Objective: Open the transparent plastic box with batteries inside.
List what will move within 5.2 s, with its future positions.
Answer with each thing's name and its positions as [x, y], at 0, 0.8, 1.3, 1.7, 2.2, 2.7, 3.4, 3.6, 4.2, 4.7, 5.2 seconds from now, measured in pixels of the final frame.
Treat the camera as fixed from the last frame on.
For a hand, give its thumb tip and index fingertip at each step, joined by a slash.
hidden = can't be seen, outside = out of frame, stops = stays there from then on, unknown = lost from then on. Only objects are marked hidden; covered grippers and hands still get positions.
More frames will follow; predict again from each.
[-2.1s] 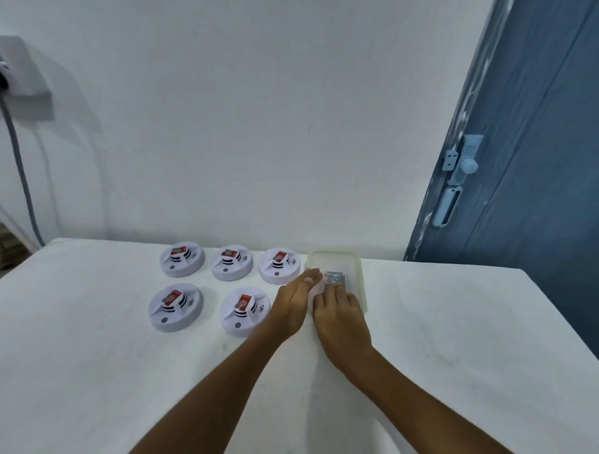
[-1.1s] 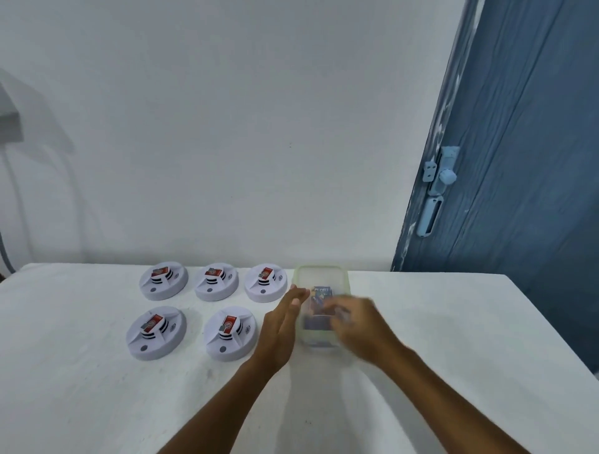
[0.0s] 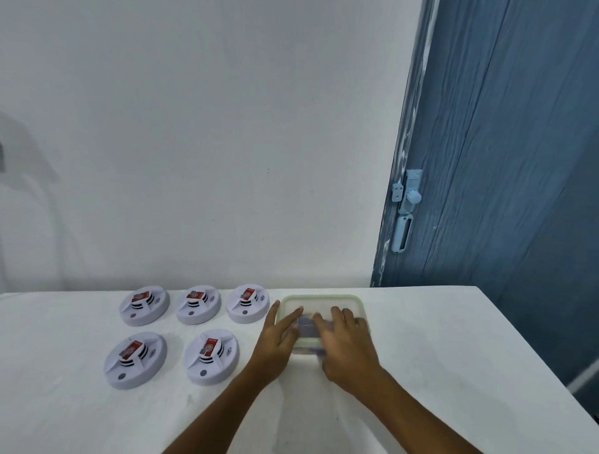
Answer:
clear lid with green rim: [321, 319] [323, 318] [323, 317] [323, 318] [320, 320] [328, 319] [331, 320] [331, 318] [324, 323] [327, 330] [326, 328]
left hand: [298, 321]/[304, 304] [288, 338]/[283, 312] [289, 339]/[283, 314] [290, 338]/[284, 313] [294, 340]/[288, 318] [321, 320]/[323, 305] [317, 319]/[322, 306] [317, 320]/[323, 305] [317, 353]/[316, 332] [319, 319]/[314, 293] [324, 321]/[319, 299]
right hand: [328, 388]/[328, 337] [319, 364]/[326, 337] [323, 361]/[326, 334] [321, 362]/[322, 330] [329, 354]/[328, 328] [323, 339]/[326, 341] [325, 342]/[334, 355] [355, 320]/[367, 309] [333, 311]/[344, 298] [347, 371]/[344, 370] [325, 359]/[324, 361]

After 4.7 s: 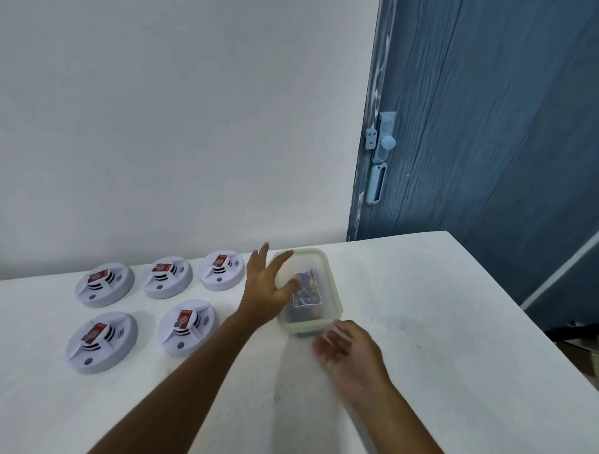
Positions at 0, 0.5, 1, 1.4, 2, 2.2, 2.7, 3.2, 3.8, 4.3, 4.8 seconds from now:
transparent plastic battery box: [307, 296] [305, 294] [304, 297] [299, 300] [300, 288] [304, 285] [304, 284] [306, 287] [302, 285] [296, 296] [288, 298]
clear lid with green rim: [307, 288] [306, 287] [305, 289] [300, 291] [299, 278] [303, 277] [304, 276] [305, 277] [302, 278] [296, 285] [288, 287]
left hand: [298, 278]/[291, 253] [303, 280]/[297, 258] [299, 281]/[294, 259] [312, 317]/[315, 300] [273, 284]/[271, 268] [285, 271]/[284, 252] [287, 273]/[291, 257] [297, 285]/[296, 265] [284, 276]/[287, 266] [275, 282]/[252, 259] [268, 296]/[252, 291]
right hand: [329, 325]/[327, 324] [307, 316]/[306, 319] [311, 322]/[331, 319] [304, 270]/[293, 254] [315, 299]/[317, 284] [319, 306]/[324, 304] [301, 288]/[305, 294] [330, 278]/[343, 258] [310, 296]/[318, 284] [306, 302]/[316, 297] [310, 283]/[308, 284]

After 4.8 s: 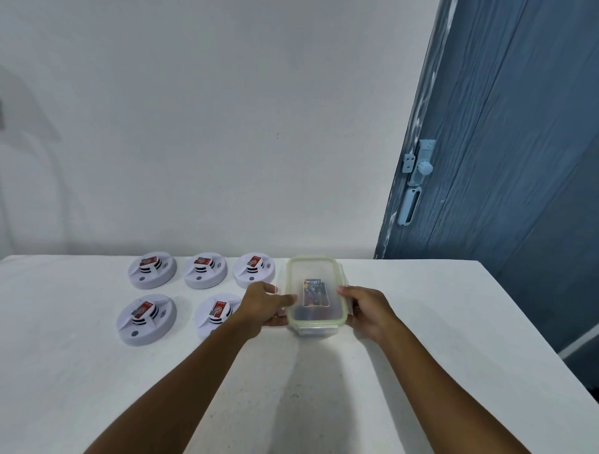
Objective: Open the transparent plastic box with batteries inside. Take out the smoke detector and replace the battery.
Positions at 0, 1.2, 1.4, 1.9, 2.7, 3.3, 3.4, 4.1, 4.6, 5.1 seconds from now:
clear lid with green rim: [315, 292] [337, 251] [366, 254] [376, 306] stops
white round smoke detector: [218, 315] [218, 315] [218, 315] [218, 315] [218, 315] [218, 315] [218, 315] [221, 294] [215, 280] [214, 289]
left hand: [295, 298]/[280, 292] [307, 233]/[331, 242] [305, 249]/[306, 250] [292, 300]/[290, 284] [287, 301]/[279, 280] [192, 311]/[193, 281] [200, 314]/[201, 282] [225, 274]/[234, 268] [201, 258]/[230, 259] [198, 264]/[230, 265]
right hand: [336, 292]/[334, 292] [355, 246]/[354, 250] [387, 256]/[387, 254] [407, 298]/[409, 309] [393, 279]/[408, 268] [228, 286]/[233, 265] [221, 292]/[229, 272] [247, 282]/[243, 274] [204, 289]/[224, 260] [206, 300]/[220, 267]

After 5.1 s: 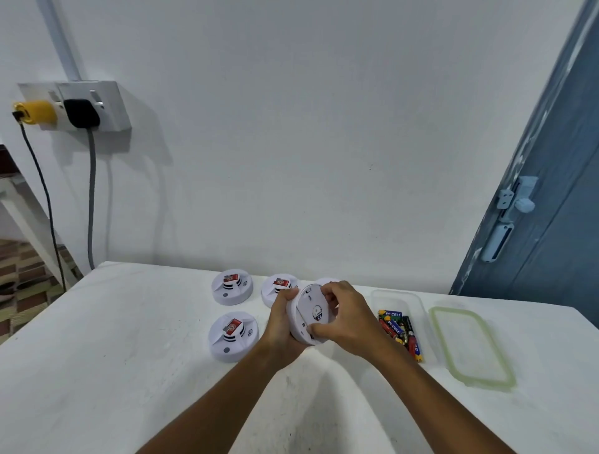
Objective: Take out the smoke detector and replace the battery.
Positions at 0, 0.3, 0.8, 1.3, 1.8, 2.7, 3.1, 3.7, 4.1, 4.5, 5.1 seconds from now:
white round smoke detector: [310, 315] [311, 318] [285, 314] [284, 326] [347, 306] [481, 319] [484, 314] [467, 314] [454, 308] [462, 310] [467, 311]
white detector mounting plate: [315, 313] [317, 316] [321, 345] [320, 408] [327, 408] stops
black AA battery: hidden hidden [294, 328] [293, 341] [359, 322] [503, 334] [503, 329] [495, 330] [501, 342] [499, 368] [499, 368]
blue and yellow AA battery: hidden hidden [291, 322] [290, 336] [365, 315] [537, 329] [540, 322] [518, 323] [505, 317] [514, 319] [522, 318]
left hand: [300, 289]/[326, 292] [303, 293]/[324, 298] [272, 293]/[295, 293] [271, 304]/[291, 305] [339, 284]/[361, 286] [471, 296]/[494, 297] [478, 293]/[491, 295] [455, 295]/[478, 296] [448, 290]/[463, 288] [455, 291]/[470, 290] [460, 291]/[478, 294]
right hand: [306, 326]/[317, 293] [308, 332]/[319, 296] [319, 373]/[327, 339] [327, 430]/[328, 394] [387, 344]/[399, 339] [514, 342]/[506, 326] [498, 331]/[502, 325] [491, 324]/[505, 323] [501, 335]/[505, 327] [496, 330]/[499, 323] [480, 322]/[477, 308]

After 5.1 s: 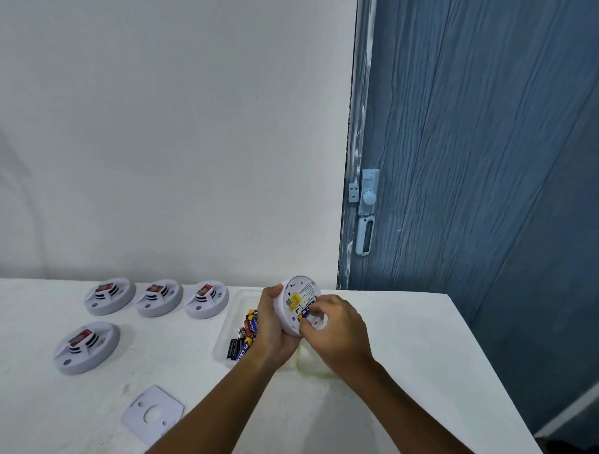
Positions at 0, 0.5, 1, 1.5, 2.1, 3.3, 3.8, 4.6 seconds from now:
white round smoke detector: [299, 305] [300, 309] [294, 308] [292, 308] [261, 307] [203, 291] [213, 292] [206, 290]
blue and yellow AA battery: [308, 310] [311, 319] [303, 321] [332, 355] hidden hidden [328, 353] [328, 353]
blue and yellow AA battery: hidden hidden hidden hidden hidden [231, 297] [218, 303] [217, 304]
left hand: [285, 286]/[310, 288] [287, 290]/[311, 293] [285, 287]/[306, 292] [280, 288]/[300, 289] [247, 288]/[272, 286] [189, 272]/[217, 270] [197, 274]/[228, 271] [191, 271]/[221, 269]
right hand: [301, 316]/[309, 301] [302, 312]/[304, 301] [302, 323]/[295, 311] [325, 338]/[331, 340] [314, 330]/[313, 326] [239, 289]/[241, 286] [230, 290]/[227, 288] [240, 310]/[225, 290]

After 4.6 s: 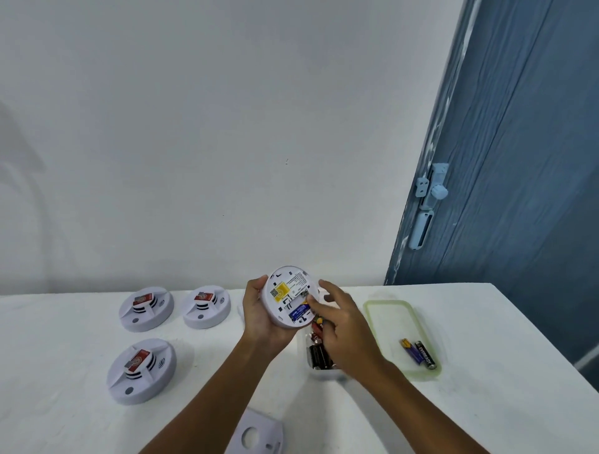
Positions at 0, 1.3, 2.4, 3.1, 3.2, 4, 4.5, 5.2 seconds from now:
white round smoke detector: [291, 297] [286, 295] [297, 293] [298, 282] [293, 283] [165, 443] [176, 423] [217, 375]
white detector mounting plate: [252, 437] [252, 437] [252, 437] [252, 437] [252, 437] [238, 439] [240, 387] [222, 369]
blue and yellow AA battery: [300, 311] [296, 307] hidden hidden hidden [189, 450] [197, 433] hidden
black AA battery: hidden [325, 300] [306, 296] [309, 283] [304, 284] [180, 442] [189, 425] hidden
left hand: [273, 277]/[301, 273] [267, 276]/[294, 271] [285, 273]/[307, 274] [281, 264]/[309, 263] [276, 265]/[304, 264] [126, 436]/[169, 396] [138, 412]/[178, 381] [197, 349]/[234, 340]
right hand: [327, 316]/[307, 294] [326, 299]/[324, 292] [293, 302]/[315, 283] [290, 292]/[298, 281] [286, 294]/[292, 285] outside/[235, 422] [240, 412]/[242, 369] [212, 389]/[213, 337]

